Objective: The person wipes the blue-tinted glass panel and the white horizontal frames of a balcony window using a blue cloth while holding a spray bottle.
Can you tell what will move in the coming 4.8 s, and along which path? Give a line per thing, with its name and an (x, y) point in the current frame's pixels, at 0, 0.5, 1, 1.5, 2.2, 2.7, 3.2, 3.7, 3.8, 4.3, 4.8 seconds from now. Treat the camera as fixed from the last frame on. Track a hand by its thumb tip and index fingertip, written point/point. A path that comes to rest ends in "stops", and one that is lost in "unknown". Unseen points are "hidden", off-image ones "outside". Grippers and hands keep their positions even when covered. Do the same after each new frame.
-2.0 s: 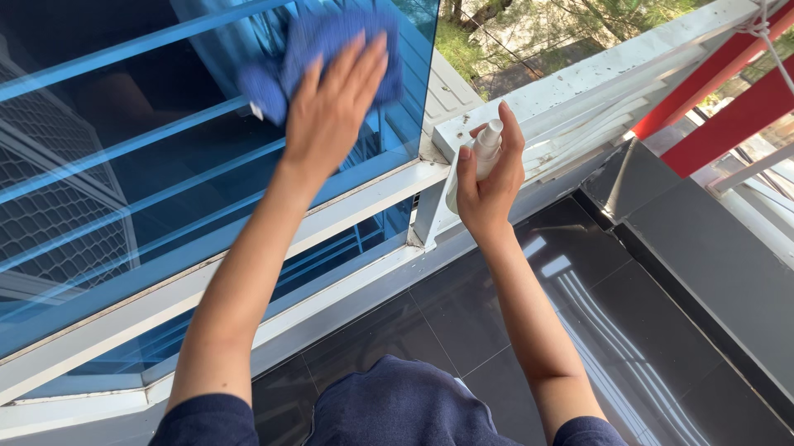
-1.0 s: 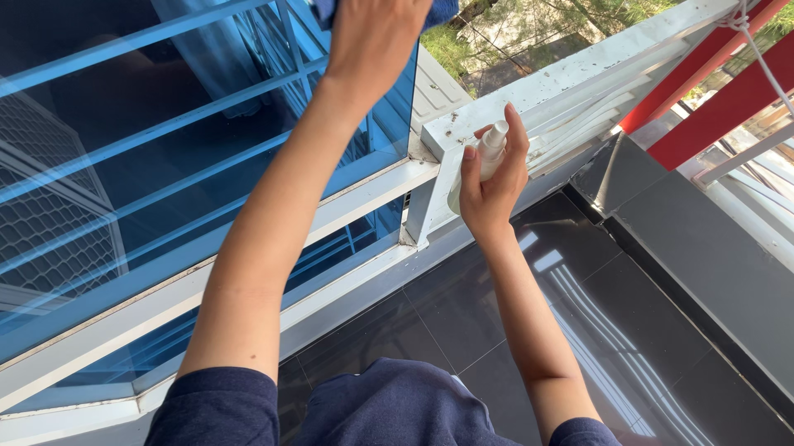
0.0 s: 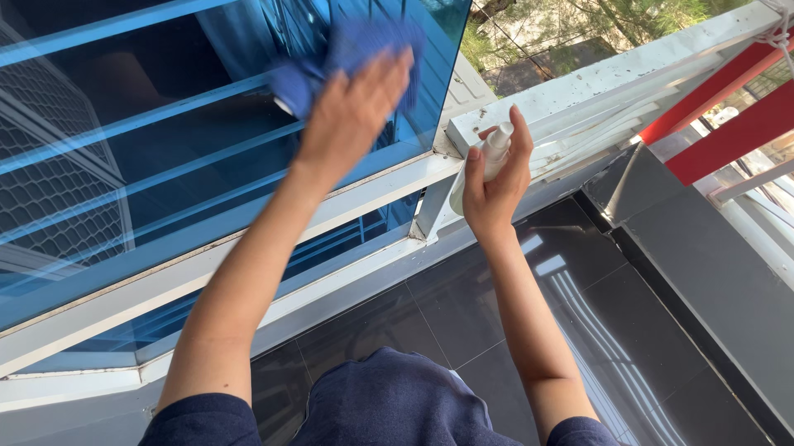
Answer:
blue cloth: (350, 64) (362, 113) (331, 144) (214, 65) (280, 137) (260, 120) (228, 65) (241, 134) (236, 135) (259, 28) (145, 66)
small white spray bottle: (484, 164) (489, 167) (470, 167) (471, 169) (458, 165) (454, 172) (449, 173) (448, 175) (449, 174) (463, 172) (458, 167)
left hand: (371, 99)/(404, 64) (372, 142)/(396, 117) (347, 169)/(363, 146) (284, 102)/(309, 59) (302, 168)/(331, 141) (293, 149)/(315, 118) (266, 92)/(290, 42) (277, 143)/(282, 106) (271, 147)/(275, 111) (329, 30)/outside (221, 56)/outside
right hand: (477, 144)/(518, 110) (481, 147)/(523, 113) (458, 153)/(494, 118) (460, 151)/(496, 117) (446, 151)/(477, 115) (442, 157)/(473, 122) (437, 159)/(469, 122) (438, 164)/(468, 129) (437, 163)/(467, 128) (454, 158)/(489, 123) (448, 155)/(478, 122)

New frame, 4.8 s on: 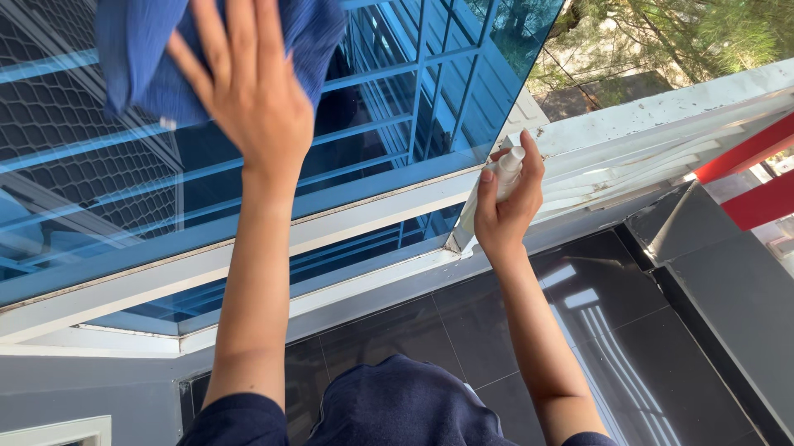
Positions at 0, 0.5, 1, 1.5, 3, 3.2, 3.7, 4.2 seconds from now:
blue cloth: (213, 50) (319, 100) (329, 133) (189, 55) (221, 47) (307, 114) (281, 57) (333, 150)
small white spray bottle: (500, 178) (505, 185) (491, 186) (457, 182) (456, 191) (470, 194) (504, 190) (513, 196)
left hand: (284, 47)/outside (337, 125)/(374, 98) (344, 156)/(375, 128) (254, 78)/(265, 31) (287, 66)/(304, 21) (333, 142)/(362, 110) (323, 85)/(351, 47) (348, 173)/(381, 150)
right hand: (491, 166)/(527, 135) (497, 170)/(537, 140) (489, 176)/(529, 144) (465, 160)/(481, 132) (464, 170)/(485, 140) (480, 173)/(499, 143) (505, 175)/(527, 146) (518, 179)/(542, 150)

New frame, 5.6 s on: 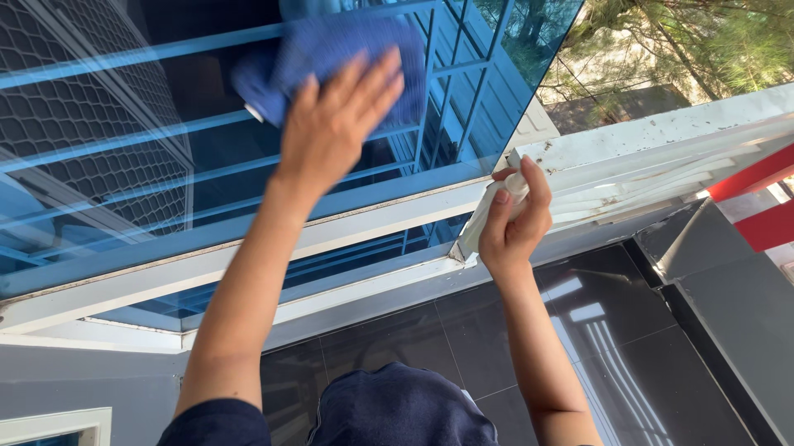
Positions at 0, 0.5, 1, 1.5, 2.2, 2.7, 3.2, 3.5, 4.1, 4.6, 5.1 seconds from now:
blue cloth: (335, 72) (266, 64) (327, 169) (234, 61) (199, 67) (290, 158) (333, 152) (339, 190) (368, 187) (312, 62) (379, 184)
small white spray bottle: (500, 204) (500, 208) (488, 212) (491, 214) (497, 217) (495, 214) (488, 222) (492, 223) (498, 228) stops
left hand: (360, 105)/(399, 77) (309, 97)/(342, 62) (346, 187)/(374, 166) (286, 81)/(313, 45) (263, 87)/(288, 55) (309, 183)/(340, 164) (347, 180)/(375, 166) (340, 208)/(369, 195) (383, 207)/(400, 187) (352, 96)/(388, 64) (388, 208)/(409, 196)
right hand: (505, 187)/(528, 159) (505, 191)/(529, 163) (495, 194)/(517, 166) (499, 194)/(522, 166) (506, 198)/(530, 170) (503, 198)/(527, 171) (496, 204)/(518, 177) (501, 204)/(524, 177) (508, 209)/(530, 185) stops

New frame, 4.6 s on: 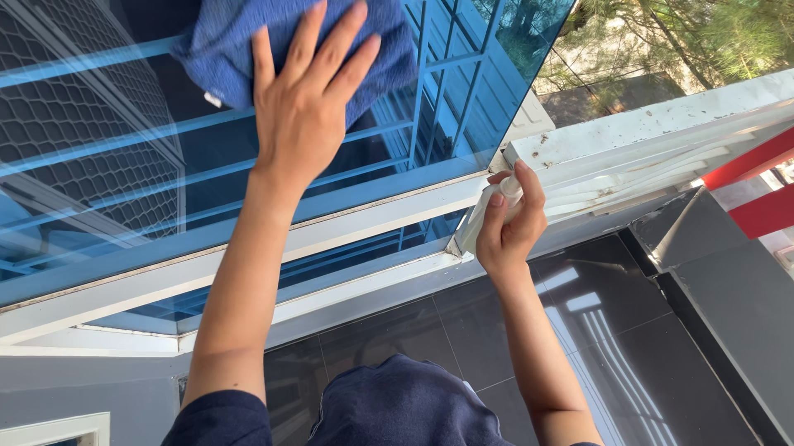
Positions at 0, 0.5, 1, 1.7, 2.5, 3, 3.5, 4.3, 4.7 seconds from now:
blue cloth: (298, 50) (372, 175) (353, 44) (356, 52) (370, 63) (403, 154) (405, 120) (411, 38) (406, 158)
small white spray bottle: (493, 211) (494, 211) (501, 215) (508, 223) (526, 225) (541, 222) (546, 219) (529, 209) (529, 209)
left hand: (341, 84)/(376, 50) (382, 199)/(403, 186) (384, 76)/(424, 42) (382, 93)/(420, 62) (396, 102)/(431, 73) (414, 175)/(434, 157) unknown
right hand: (499, 191)/(521, 165) (502, 192)/(523, 165) (507, 196)/(530, 170) (516, 201)/(539, 176) (534, 204)/(558, 179) (549, 201)/(571, 175) (553, 198)/(575, 172) (540, 188)/(565, 161) (541, 184)/(570, 160)

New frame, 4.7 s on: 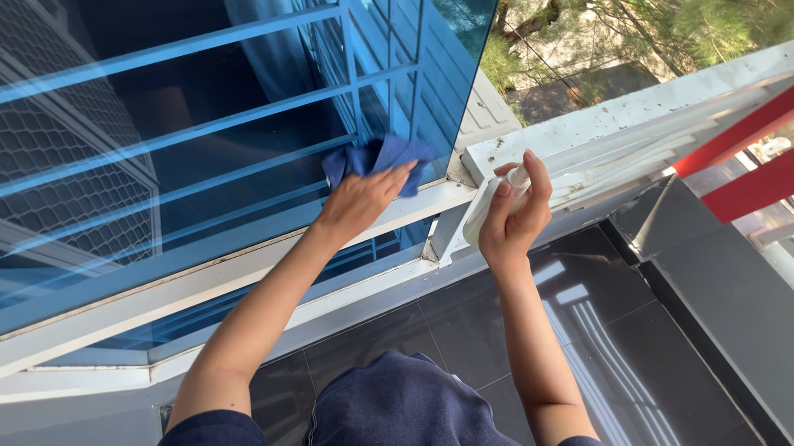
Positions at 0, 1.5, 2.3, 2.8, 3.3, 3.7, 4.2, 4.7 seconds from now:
blue cloth: (377, 162) (320, 165) (320, 189) (326, 123) (329, 119) (378, 165) (364, 59) (399, 169)
small white spray bottle: (495, 206) (458, 207) (454, 230) (465, 225) (478, 221) stops
left hand: (387, 181)/(408, 159) (345, 186)/(362, 160) (343, 205)/(362, 181) (357, 147)/(378, 119) (356, 149)/(384, 120) (390, 183)/(408, 163) (394, 101)/(422, 67) (405, 189)/(423, 169)
right hand: (505, 181)/(530, 155) (464, 184)/(481, 164) (462, 209)/(479, 187) (471, 205)/(487, 182) (481, 202)/(498, 179) stops

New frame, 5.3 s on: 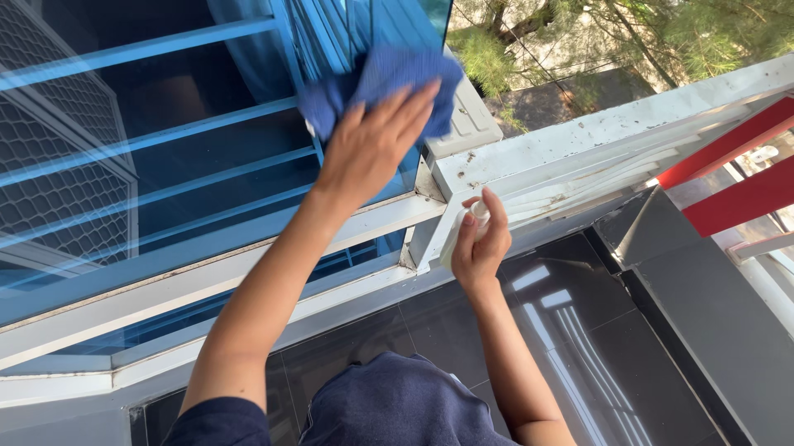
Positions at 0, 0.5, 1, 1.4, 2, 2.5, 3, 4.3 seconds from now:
blue cloth: (385, 95) (398, 22) (339, 135) (344, 47) (310, 85) (334, 171) (276, 82) (302, 232)
small white spray bottle: (466, 230) (470, 197) (469, 193) (471, 191) (466, 187) (466, 179) (461, 176) (416, 182)
left hand: (399, 125)/(429, 98) (409, 38)/outside (361, 155)/(389, 128) (376, 70)/(409, 31) (347, 106)/(372, 71) (358, 179)/(373, 154) (322, 91)/(340, 54) (332, 237)/(335, 217)
right hand: (471, 213)/(489, 190) (481, 175)/(505, 147) (473, 171)/(493, 144) (477, 171)/(495, 143) (471, 166)/(488, 139) (470, 159)/(486, 132) (464, 157)/(479, 130) (398, 186)/(421, 154)

